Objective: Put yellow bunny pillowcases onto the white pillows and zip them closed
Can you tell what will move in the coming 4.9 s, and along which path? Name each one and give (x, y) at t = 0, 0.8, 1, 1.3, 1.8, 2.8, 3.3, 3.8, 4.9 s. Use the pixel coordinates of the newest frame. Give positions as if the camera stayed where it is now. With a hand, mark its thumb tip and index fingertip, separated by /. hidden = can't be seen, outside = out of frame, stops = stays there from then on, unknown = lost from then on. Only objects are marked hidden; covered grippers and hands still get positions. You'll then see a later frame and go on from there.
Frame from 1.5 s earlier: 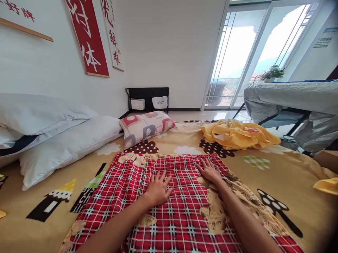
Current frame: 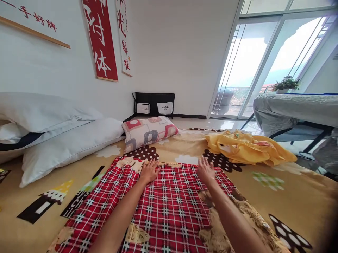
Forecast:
red plaid cloth with puppy print: (156, 211) (159, 211) (159, 211) (159, 213) (158, 218) (154, 216) (152, 210) (158, 209) (152, 211)
left hand: (161, 168)/(158, 160) (160, 168)/(158, 161) (160, 168)/(158, 161) (159, 167)/(158, 161) (214, 235)/(215, 210) outside outside outside (264, 219)/(241, 195)
right hand: (193, 167)/(192, 161) (213, 174)/(216, 168) (197, 177)/(196, 168) (217, 202)/(216, 190) (205, 226)/(195, 205) outside (251, 232)/(251, 216) (251, 224)/(240, 207) outside

